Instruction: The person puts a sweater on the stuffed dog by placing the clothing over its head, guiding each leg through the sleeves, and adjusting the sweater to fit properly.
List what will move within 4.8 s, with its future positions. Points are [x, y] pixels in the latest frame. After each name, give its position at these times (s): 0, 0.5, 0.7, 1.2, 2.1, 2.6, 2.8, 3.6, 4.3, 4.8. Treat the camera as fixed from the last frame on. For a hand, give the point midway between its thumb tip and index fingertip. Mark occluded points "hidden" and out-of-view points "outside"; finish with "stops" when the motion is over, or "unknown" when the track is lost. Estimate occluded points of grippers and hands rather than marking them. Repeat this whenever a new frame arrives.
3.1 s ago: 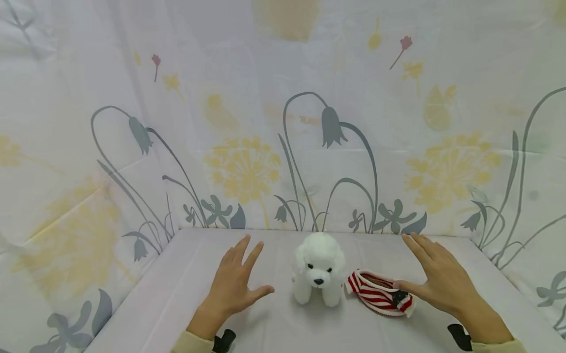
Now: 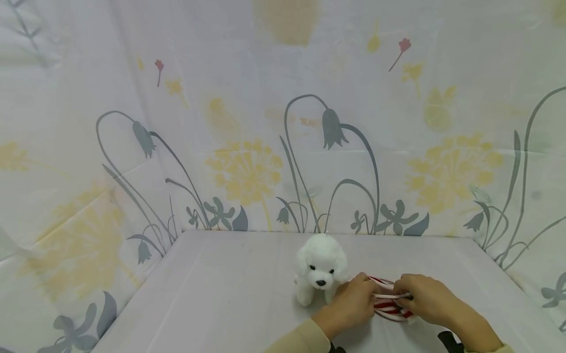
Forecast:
red and white striped sweater: [386, 299] [397, 307] [398, 307] [388, 290] [342, 249] [329, 253] [327, 255] [316, 245] [322, 252] [322, 255]
left hand: [378, 295] [386, 301] [388, 301] [380, 280] [336, 238] [323, 245] [320, 249] [305, 236] [320, 259] [320, 263]
right hand: [396, 301] [406, 299] [406, 295] [402, 282] [360, 244] [344, 248] [341, 251] [334, 239] [333, 259] [333, 263]

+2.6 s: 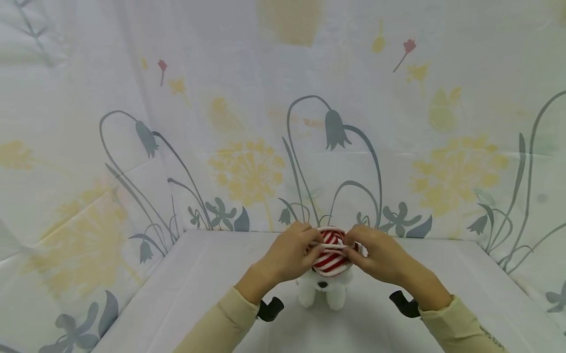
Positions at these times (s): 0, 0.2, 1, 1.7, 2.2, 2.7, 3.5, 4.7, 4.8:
red and white striped sweater: [331, 255] [329, 257] [318, 247] [324, 254] [324, 256] [326, 251] [327, 259] [327, 270] [327, 271]
left hand: [325, 247] [323, 251] [307, 238] [322, 260] [322, 265] [324, 262] [327, 266] [319, 265] [318, 266]
right hand: [346, 250] [344, 252] [337, 241] [335, 260] [335, 265] [339, 263] [337, 269] stops

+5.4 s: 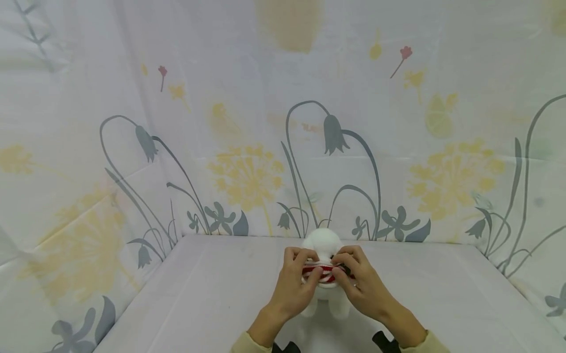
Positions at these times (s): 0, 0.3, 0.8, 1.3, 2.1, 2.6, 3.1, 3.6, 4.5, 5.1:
white stuffed dog: [325, 284] [325, 279] [325, 270] [325, 266] [323, 263] [325, 261] [325, 259] [324, 258] [323, 280] [322, 284]
red and white striped sweater: [325, 275] [324, 278] [326, 277] [324, 274] [320, 269] [321, 269] [325, 264] [325, 263] [319, 267] [319, 271]
left hand: [323, 264] [323, 270] [323, 272] [319, 271] [310, 270] [313, 261] [315, 264] [317, 266] [323, 268] [318, 267]
right hand: [333, 268] [334, 272] [333, 275] [334, 272] [330, 277] [323, 287] [323, 291] [323, 292] [329, 279] [325, 279]

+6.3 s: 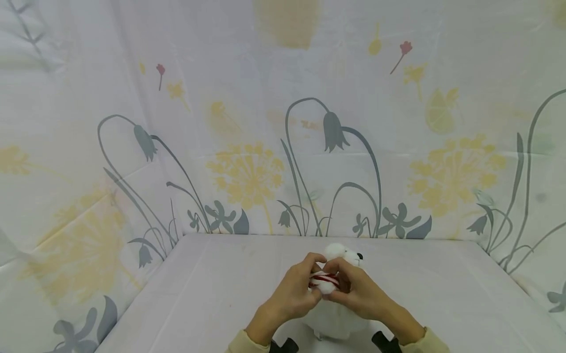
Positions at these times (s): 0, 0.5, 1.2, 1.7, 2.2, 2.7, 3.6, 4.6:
white stuffed dog: [331, 292] [331, 296] [331, 296] [331, 296] [330, 295] [331, 296] [335, 299] [337, 301]
red and white striped sweater: [325, 279] [326, 277] [325, 278] [323, 277] [322, 276] [322, 278] [326, 283] [335, 285]
right hand: [327, 283] [329, 280] [328, 278] [329, 279] [329, 278] [331, 280] [332, 278] [341, 261]

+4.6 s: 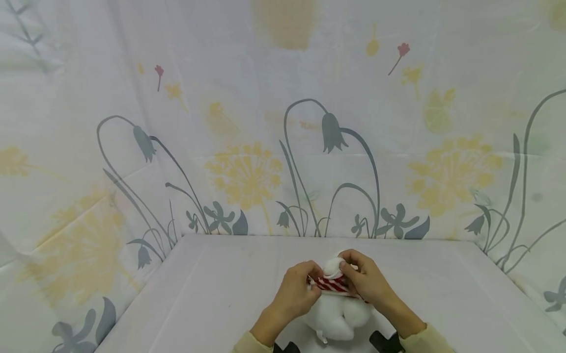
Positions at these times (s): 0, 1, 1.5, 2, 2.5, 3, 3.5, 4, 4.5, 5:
white stuffed dog: [336, 301] [336, 302] [330, 297] [320, 291] [320, 288] [323, 293] [325, 294] [330, 299] stops
red and white striped sweater: [333, 284] [336, 289] [324, 285] [320, 272] [319, 268] [315, 271] [317, 266] [324, 269] [326, 270] [325, 275]
left hand: [320, 281] [328, 278] [324, 266] [312, 266] [310, 269] [323, 274] [324, 282] [330, 289] [329, 288] [326, 277]
right hand: [339, 261] [335, 265] [329, 271] [331, 272] [335, 270] [326, 276] [329, 266] [330, 268] [329, 273] [331, 275]

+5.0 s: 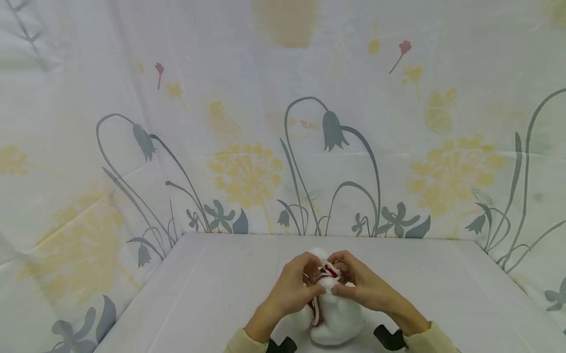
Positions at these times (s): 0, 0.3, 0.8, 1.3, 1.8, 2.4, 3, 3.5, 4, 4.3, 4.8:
red and white striped sweater: [325, 274] [322, 278] [320, 283] [320, 284] [324, 281] [326, 282] [328, 282] [327, 286] stops
left hand: [326, 276] [328, 272] [323, 285] [321, 287] [325, 278] [328, 281] [326, 281] [323, 282] [333, 285] [331, 284] [324, 277]
right hand: [332, 274] [333, 278] [329, 284] [326, 285] [330, 277] [333, 282] [334, 281] [333, 287] [336, 272] stops

